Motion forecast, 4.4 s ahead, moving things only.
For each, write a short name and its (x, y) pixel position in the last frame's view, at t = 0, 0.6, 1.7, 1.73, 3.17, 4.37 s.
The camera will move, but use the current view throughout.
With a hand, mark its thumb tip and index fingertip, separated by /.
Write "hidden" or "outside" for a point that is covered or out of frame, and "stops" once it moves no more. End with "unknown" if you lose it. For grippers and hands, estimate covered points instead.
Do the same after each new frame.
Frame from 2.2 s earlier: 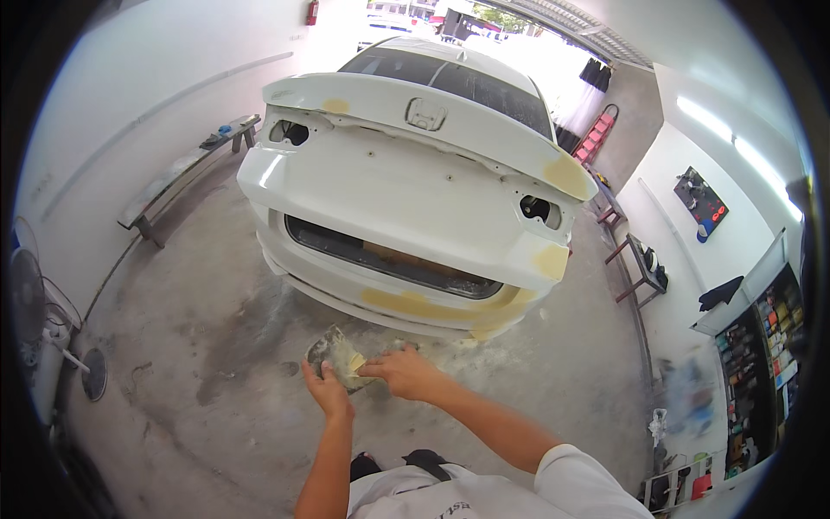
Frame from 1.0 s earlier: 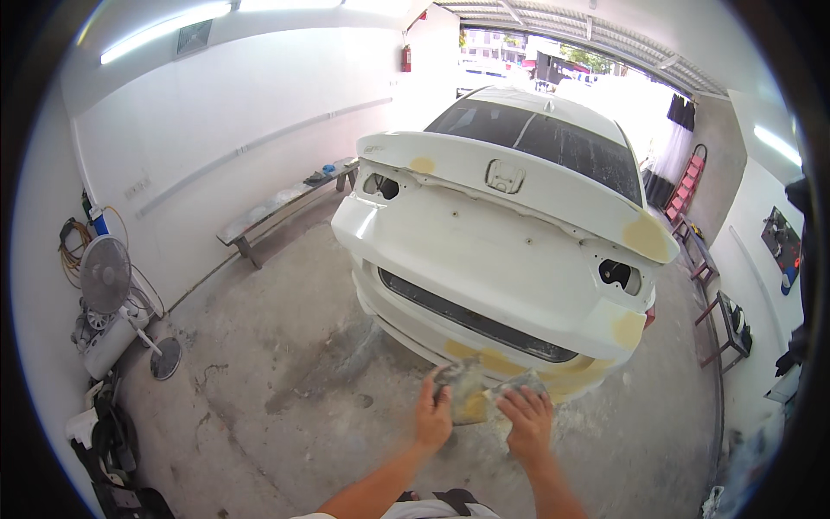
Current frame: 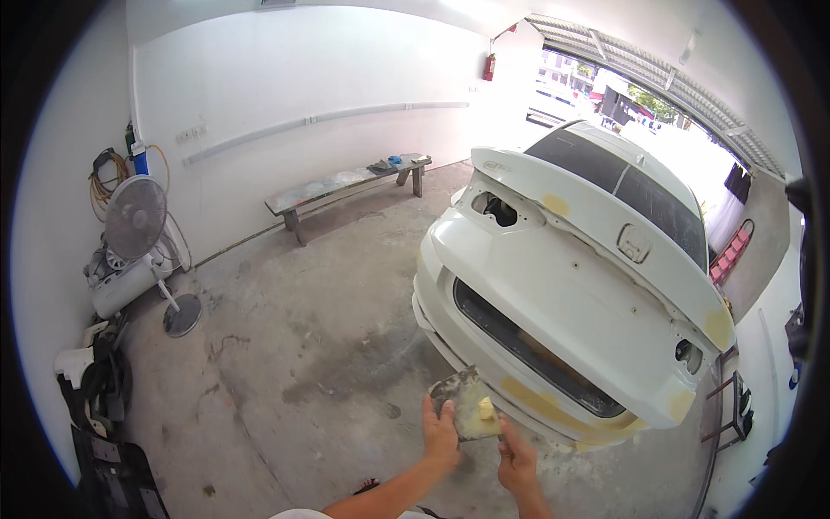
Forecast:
metal putty plate with yellow filler: (467, 406) (434, 390) (442, 421) (436, 415) (386, 338) (381, 330)
metal filler spreader blade: (501, 426) (465, 399) (433, 386) (428, 380) (398, 311) (393, 309)
left hand: (452, 402)/(438, 390) (421, 389)/(409, 375) (423, 407)/(432, 404) (415, 402)/(424, 399) (370, 330)/(380, 325) (370, 326)/(377, 320)
right hand: (506, 442)/(510, 422) (475, 422)/(469, 399) (464, 393)/(454, 392) (463, 384)/(452, 384) (466, 295)/(470, 260) (432, 359)/(431, 353)

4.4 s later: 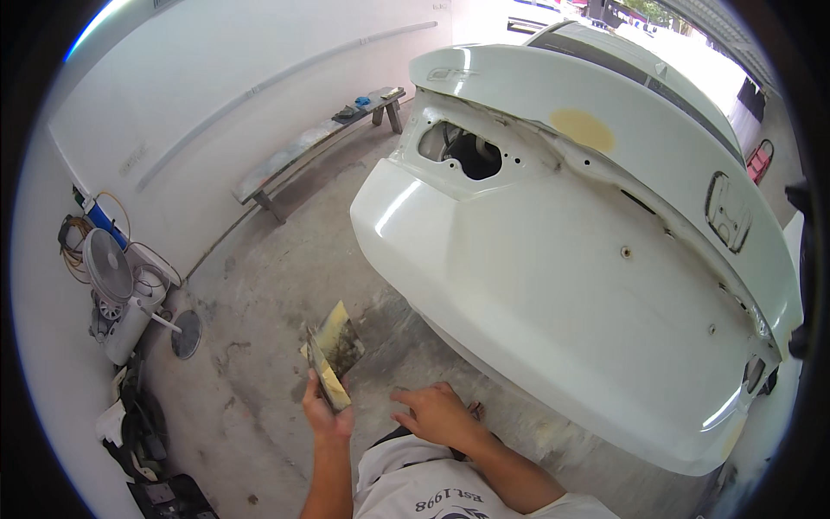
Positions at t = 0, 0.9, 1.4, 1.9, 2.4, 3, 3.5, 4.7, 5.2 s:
metal putty plate with yellow filler: (326, 372) (337, 404) (293, 413) (284, 387) (265, 372) (228, 375) (286, 383) outside outside
metal filler spreader blade: (337, 337) (342, 344) (294, 351) (356, 348) (358, 365) (282, 373) (303, 405) outside outside
left hand: (308, 372)/(319, 359) (317, 393)/(330, 387) (266, 400)/(276, 395) (266, 397)/(266, 382) (250, 385)/(240, 370) (220, 384)/(214, 370) (265, 387)/(260, 373) outside/(468, 511) outside
right hand: (394, 413)/(394, 398) (350, 367)/(352, 357) (302, 336)/(304, 343) (360, 367)/(361, 332) (382, 380)/(340, 364) (315, 403)/(269, 390) (307, 421)/(296, 388) outside outside

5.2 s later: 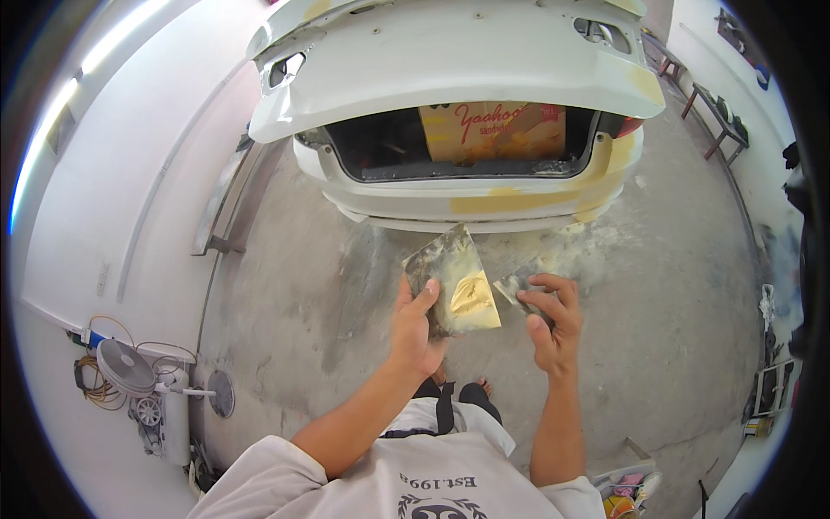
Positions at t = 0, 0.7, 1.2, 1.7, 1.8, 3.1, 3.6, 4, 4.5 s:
metal putty plate with yellow filler: (454, 285) (417, 252) (443, 275) (372, 250) (357, 244) (282, 131) (315, 165) (318, 169) (311, 159)
metal filler spreader blade: (523, 291) (534, 276) (492, 283) (511, 259) (459, 252) (384, 135) (394, 129) (344, 86) (296, 56)
white car trunk lid: (447, 45) (447, 45) (447, 45) (447, 45) (447, 45) (456, 73) (440, 102) (425, 106) (401, 99)
left hand: (441, 281)/(435, 259) (408, 269)/(393, 235) (423, 277)/(415, 256) (349, 255)/(342, 234) (333, 256)/(323, 236) (271, 123)/(280, 119) (308, 160)/(316, 149) (314, 164)/(324, 155) (309, 160)/(319, 150)
right hand: (518, 324)/(511, 297) (524, 326)/(526, 294) (506, 319)/(504, 301) (497, 295)/(497, 269) (454, 298)/(453, 269) (424, 133)/(386, 103) (401, 126)/(405, 109) (326, 81)/(357, 70) (289, 67)/(301, 54)

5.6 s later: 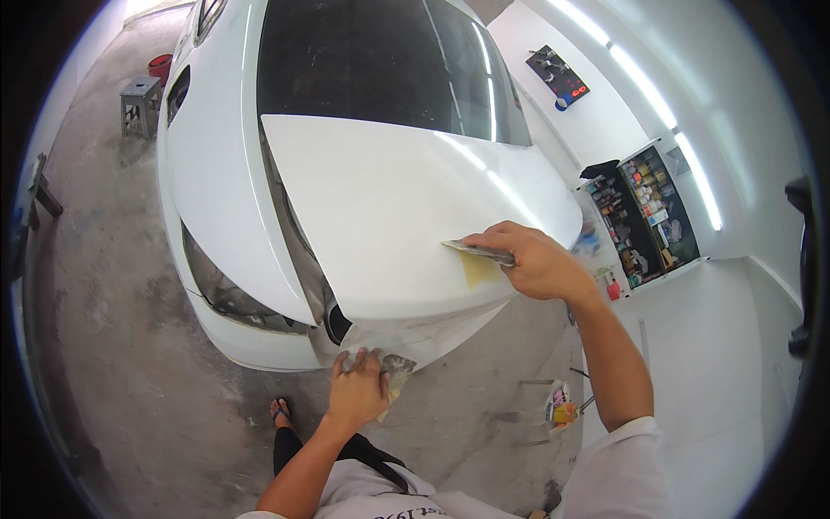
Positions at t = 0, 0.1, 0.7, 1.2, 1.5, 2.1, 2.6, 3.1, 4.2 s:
metal filler spreader blade: (477, 252) (483, 290) (473, 253) (525, 288) (483, 234) (475, 251) (516, 340) (502, 245) (474, 263)
right hand: (515, 271)/(472, 245) (514, 311)/(474, 280) (510, 265)/(463, 242) (546, 313)/(502, 276) (528, 250)/(469, 230) (523, 270)/(453, 239) (559, 351)/(493, 332) (542, 260)/(479, 235) (514, 282)/(459, 248)

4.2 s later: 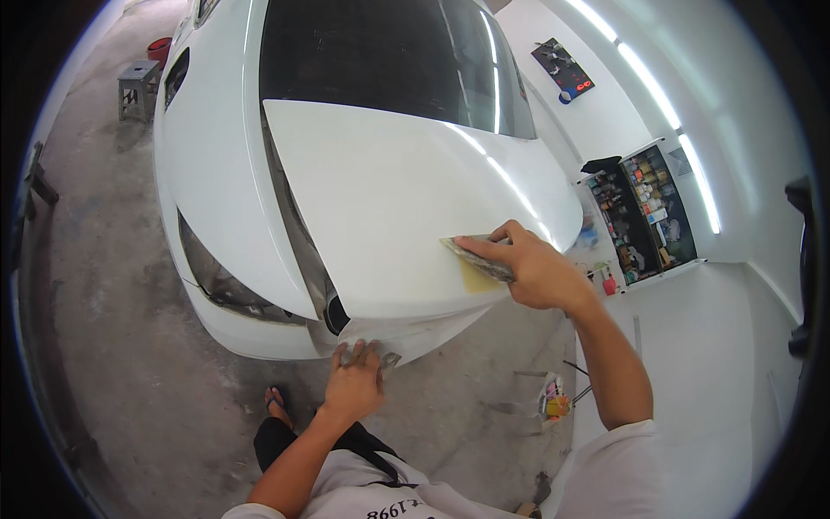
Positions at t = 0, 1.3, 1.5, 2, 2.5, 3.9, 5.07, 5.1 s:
metal filler spreader blade: (477, 259) (488, 272) (507, 366) (495, 238) (482, 241) (491, 242) (528, 374) (531, 366)
white car trunk lid: (418, 221) (416, 222) (418, 221) (413, 223) (413, 221) (412, 227) (416, 238) (416, 234)
right hand: (517, 280)/(463, 244) (533, 292)/(468, 263) (562, 355)/(496, 352) (543, 249)/(474, 227) (531, 249)/(464, 234) (534, 253)/(470, 228) (559, 392)/(518, 366) (559, 390)/(524, 360)

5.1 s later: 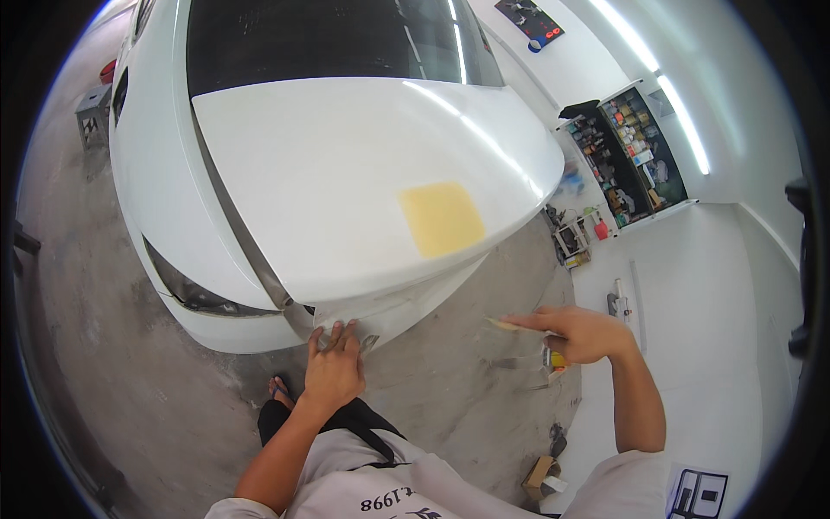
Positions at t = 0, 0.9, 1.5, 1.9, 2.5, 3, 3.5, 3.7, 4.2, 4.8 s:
metal putty plate with yellow filler: (370, 343) (368, 342) (368, 342) (368, 340) (370, 341) (370, 338) (370, 339) (369, 340) (359, 362) (342, 340)
metal filler spreader blade: (519, 328) (434, 177) (434, 187) (520, 262) (441, 183) (443, 195) (506, 321) (543, 265) (483, 394) (481, 410)
white car trunk lid: (380, 201) (364, 198) (366, 200) (382, 186) (372, 182) (375, 186) (383, 189) (381, 195) (411, 210) (460, 216)
left hand: (355, 360)/(352, 343) (357, 354)/(353, 334) (357, 356)/(354, 341) (357, 357)/(354, 341) (359, 356)/(355, 345) (360, 356)/(355, 341) (359, 354)/(354, 334) (358, 355)/(354, 336) (343, 360)/(332, 322) (338, 335)/(311, 300)
right hand: (552, 352)/(511, 322) (500, 184)/(419, 175) (501, 204)/(423, 184) (544, 278)/(484, 236) (503, 185)/(417, 172) (496, 202)/(412, 186) (560, 318)/(488, 315) (569, 284)/(527, 253) (490, 402)/(485, 392) (468, 457)/(462, 454)

